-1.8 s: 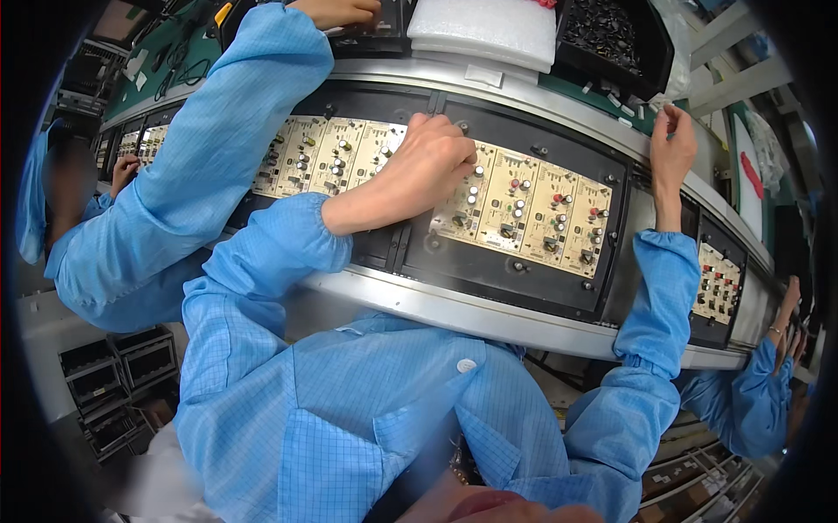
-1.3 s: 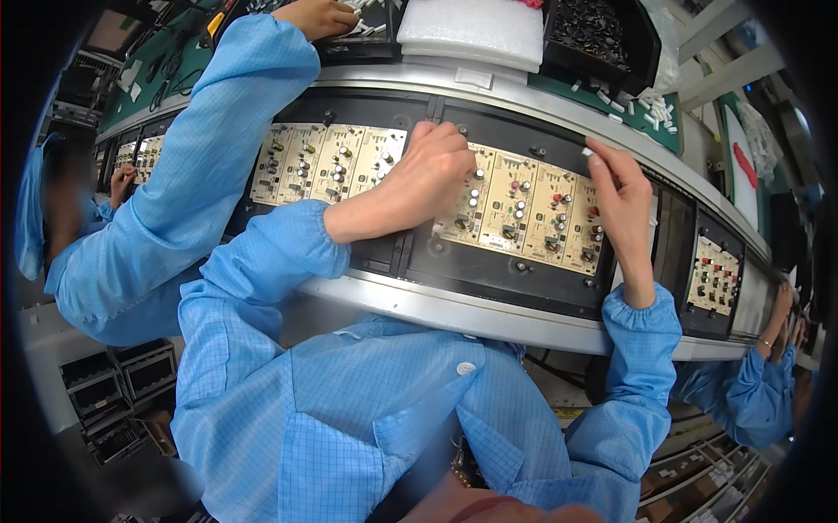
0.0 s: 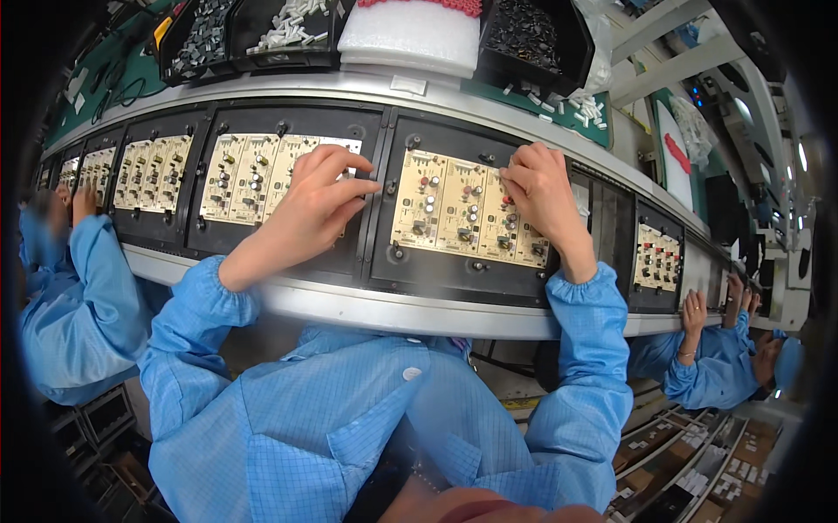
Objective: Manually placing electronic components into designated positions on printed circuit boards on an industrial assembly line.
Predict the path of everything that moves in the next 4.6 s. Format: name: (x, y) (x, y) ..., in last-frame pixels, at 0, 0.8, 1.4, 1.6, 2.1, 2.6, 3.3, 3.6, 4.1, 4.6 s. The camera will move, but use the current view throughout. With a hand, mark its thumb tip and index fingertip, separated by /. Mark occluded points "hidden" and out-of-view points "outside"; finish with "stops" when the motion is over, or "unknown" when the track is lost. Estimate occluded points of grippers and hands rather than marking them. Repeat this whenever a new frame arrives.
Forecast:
small black component: hidden hidden hidden hidden hidden hidden (573, 26) (607, 145) (605, 176) (432, 230)
left hand: (353, 206)/(374, 190) (224, 266)/(226, 253) (231, 269)/(232, 257) (219, 265)/(220, 253) (219, 264)/(219, 252) (223, 224)/(224, 209) (457, 27)/(470, 11) (470, 6)/(469, 5) (474, 18)/(473, 13) (388, 136)/(387, 130)
right hand: (507, 178)/(507, 173) (331, 265)/(319, 255) (337, 269)/(332, 262) (309, 265)/(302, 256) (312, 263)/(305, 253) (566, 45)/(567, 29) (582, 26)/(583, 24) (614, 161)/(609, 141) (614, 190)/(613, 173) (431, 233)/(432, 226)

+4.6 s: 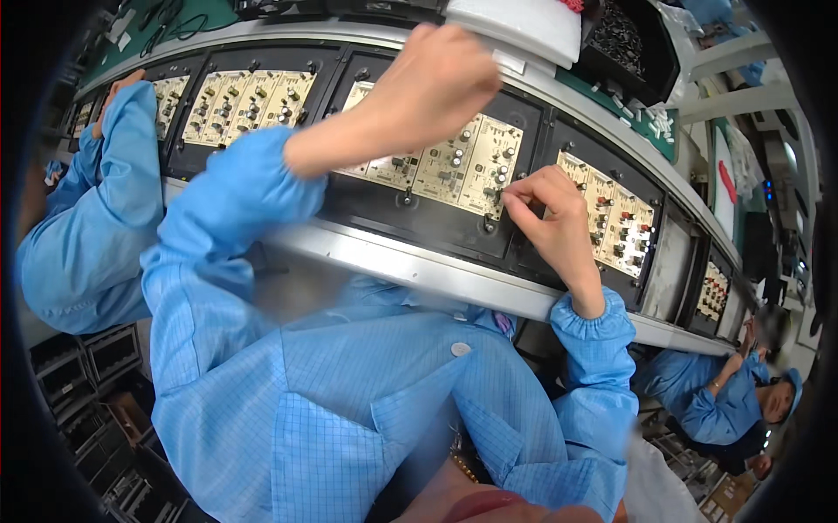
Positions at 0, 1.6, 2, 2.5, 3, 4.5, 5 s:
small black component: (500, 194) (516, 202) (516, 202) (516, 202) (516, 202) hidden hidden
small black component: hidden hidden hidden (651, 29) (538, 151) (489, 200) (499, 212)
small red component: hidden (519, 145) (525, 149) (520, 153) (568, 179) stops
left hand: (488, 87)/(488, 81) (538, 148)/(539, 146) (551, 155)/(551, 153) (537, 155)/(542, 154) outside (446, 122)/(451, 114) (451, 135)/(457, 129)
right hand: (509, 198)/(512, 190) (624, 28)/(632, 22) (634, 34)/(642, 40) (657, 39)/(658, 40) (552, 162)/(547, 143) (494, 208)/(499, 209) (503, 219)/(507, 219)

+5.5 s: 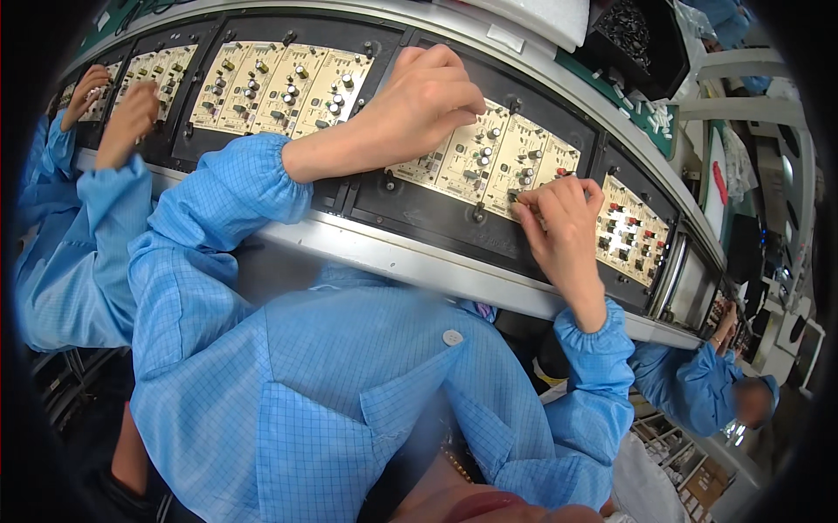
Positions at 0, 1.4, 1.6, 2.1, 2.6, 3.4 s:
small black component: (513, 197) (543, 198) (543, 198) (543, 198) hidden hidden
small black component: hidden hidden (659, 38) (598, 152) (502, 200) hidden
small red component: (478, 116) (541, 144) (539, 143) (536, 154) (536, 154) hidden
left hand: (466, 120)/(473, 113) (568, 146)/(573, 144) (564, 146)/(567, 145) (543, 102)/(562, 99) outside outside
right hand: (523, 208)/(528, 202) (668, 16)/(666, 14) (662, 50)/(662, 41) (602, 161)/(602, 140) (512, 207)/(516, 196) (475, 185)/(482, 180)

